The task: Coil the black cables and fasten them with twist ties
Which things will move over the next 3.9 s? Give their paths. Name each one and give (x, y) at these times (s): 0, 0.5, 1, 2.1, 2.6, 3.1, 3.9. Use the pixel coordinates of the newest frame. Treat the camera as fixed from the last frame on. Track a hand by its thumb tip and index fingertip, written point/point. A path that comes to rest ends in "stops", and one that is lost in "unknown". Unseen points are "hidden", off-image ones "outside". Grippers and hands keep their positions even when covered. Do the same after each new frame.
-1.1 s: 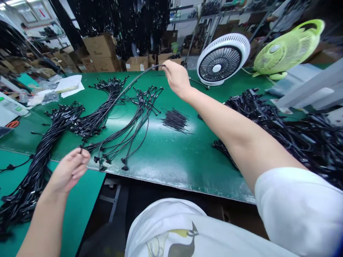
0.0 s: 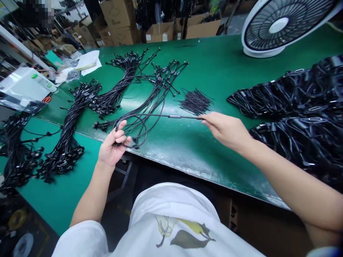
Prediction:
black cable: (161, 116) (167, 156) (178, 141) (175, 149) (175, 154) (185, 155) (169, 136)
left hand: (117, 129)/(121, 123) (163, 140)/(165, 141) (171, 140)/(171, 152) (170, 148)/(169, 164) (173, 153)/(171, 169) (181, 158)/(172, 174) (171, 133)/(173, 142)
right hand: (204, 120)/(196, 118) (180, 161)/(183, 166) (182, 127)/(179, 137) (183, 130)/(178, 139) (184, 140)/(168, 131) (184, 141)/(188, 134) (179, 128)/(177, 119)

